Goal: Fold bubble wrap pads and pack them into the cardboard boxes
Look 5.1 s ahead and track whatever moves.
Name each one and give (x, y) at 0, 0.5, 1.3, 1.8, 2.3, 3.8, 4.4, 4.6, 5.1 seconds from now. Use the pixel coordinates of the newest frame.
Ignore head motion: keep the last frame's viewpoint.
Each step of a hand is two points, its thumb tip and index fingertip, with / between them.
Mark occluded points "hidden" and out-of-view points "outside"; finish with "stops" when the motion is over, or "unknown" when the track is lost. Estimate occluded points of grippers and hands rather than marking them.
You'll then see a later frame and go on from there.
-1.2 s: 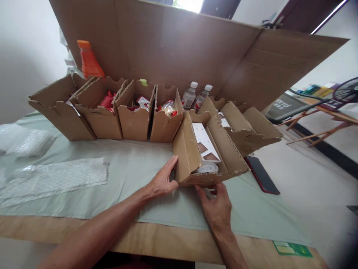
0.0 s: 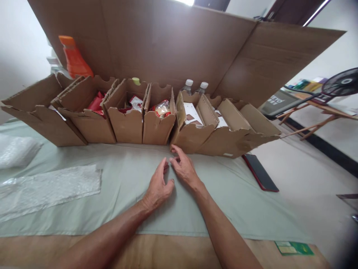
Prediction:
cardboard box with white carton: (193, 126) (191, 104) stops
cardboard box with cracker bag: (159, 116) (159, 116) (185, 179) (195, 162) (190, 147) stops
bubble wrap strip: (51, 190) (51, 190) (51, 190) (51, 190) (51, 190) (158, 207) stops
left hand: (172, 180)/(166, 158) (171, 180)/(166, 158) (130, 194)/(121, 173) (158, 188)/(149, 159) (123, 223)/(134, 203) (129, 187)/(134, 175) (126, 209)/(131, 202) (125, 211)/(129, 203) (128, 213)/(130, 208)
right hand: (171, 159)/(169, 145) (172, 145)/(172, 136) (229, 221)/(220, 209) (204, 189)/(206, 184) (178, 197)/(176, 193) (203, 205)/(206, 193) (188, 216)/(181, 216) (185, 219)/(180, 216) (188, 218)/(181, 218)

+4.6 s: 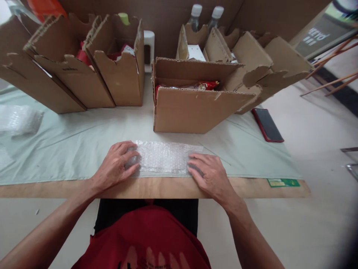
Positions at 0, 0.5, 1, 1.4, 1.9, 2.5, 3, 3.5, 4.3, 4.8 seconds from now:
bubble wrap strip: (162, 158) (163, 159) (165, 161) (162, 159) (162, 160) (161, 161) (161, 162) (124, 170) (123, 150) (124, 148)
left hand: (136, 161)/(139, 156) (138, 163)/(140, 160) (170, 164)/(178, 154) (172, 166)/(178, 152) (151, 167)/(149, 147) (130, 147)/(129, 133) (129, 154)/(130, 150) (109, 185)/(109, 171) (109, 186)/(113, 171) (115, 169)/(118, 156)
right hand: (191, 165)/(186, 164) (194, 164)/(187, 165) (191, 167)/(186, 166) (169, 159)/(173, 142) (174, 163)/(179, 145) (195, 152)/(192, 143) (193, 151)/(193, 151) (142, 130)/(134, 126) (131, 180)/(121, 177) (137, 169)/(133, 158)

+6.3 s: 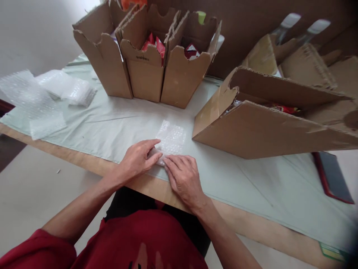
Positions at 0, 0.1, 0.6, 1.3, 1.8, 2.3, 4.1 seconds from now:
cardboard box with cracker bag: (266, 118) (266, 118) (266, 118) (266, 118) (266, 118) (266, 118) (272, 132)
bubble wrap strip: (169, 144) (167, 145) (169, 147) (168, 146) (166, 153) (171, 154) hidden
left hand: (158, 154)/(160, 143) (158, 158)/(161, 143) (159, 158)/(164, 153) (160, 152)/(163, 141) (160, 152)/(162, 142) (156, 150)/(150, 134) (234, 133)/(257, 135)
right hand: (167, 165)/(162, 160) (168, 164)/(162, 162) (172, 154)/(166, 155) (170, 159)/(164, 154) (173, 152)/(172, 148) (178, 151)/(175, 150) unknown

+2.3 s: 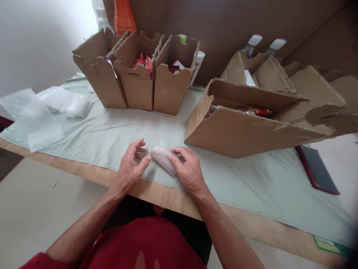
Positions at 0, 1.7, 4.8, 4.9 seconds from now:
cardboard box with cracker bag: (246, 121) (262, 126) hidden (354, 174)
left hand: (149, 154)/(144, 140) (216, 134)/(234, 135) (243, 156)/(239, 107) (204, 166)/(202, 132)

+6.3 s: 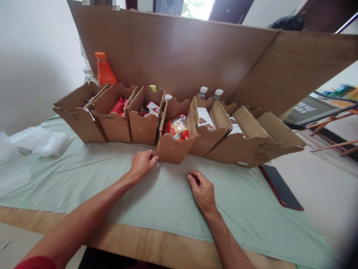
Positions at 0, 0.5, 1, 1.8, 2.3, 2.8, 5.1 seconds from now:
cardboard box with cracker bag: (177, 132) (175, 123) (178, 106) stops
cardboard box with dark red packet: (145, 116) (145, 116) (145, 116) (143, 118) (170, 186) (172, 181) (181, 150)
bubble wrap strip: (54, 144) (54, 144) (54, 144) (54, 144) (54, 144) (54, 144) (37, 141)
left hand: (157, 160)/(157, 162) (164, 163)/(163, 149) (161, 170)/(165, 159) (131, 212)/(139, 202) (110, 200)/(103, 178) (133, 211)/(129, 189) (29, 139)/(38, 137)
right hand: (190, 176)/(187, 176) (190, 180)/(186, 179) (190, 179)/(186, 179) (148, 125)/(145, 126) (227, 205)/(229, 191) (185, 215)/(188, 207) unknown

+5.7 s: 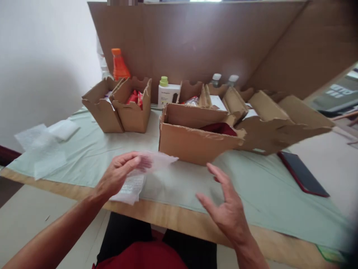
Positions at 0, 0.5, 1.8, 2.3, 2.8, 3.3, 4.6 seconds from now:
bubble wrap strip: (143, 170) (205, 188) (193, 187) (192, 194) (148, 183) (145, 165) (145, 172)
left hand: (137, 156)/(143, 157) (164, 185)/(165, 190) (159, 186)/(162, 171) (145, 173)/(144, 172) (140, 151)/(144, 139) (131, 192)/(136, 179) (136, 192)/(139, 183)
right hand: (208, 186)/(215, 169) (248, 184)/(248, 180) (239, 205)/(233, 192) (233, 202)/(234, 203) (154, 214)/(146, 204) (165, 191)/(160, 180) (150, 192)/(145, 188)

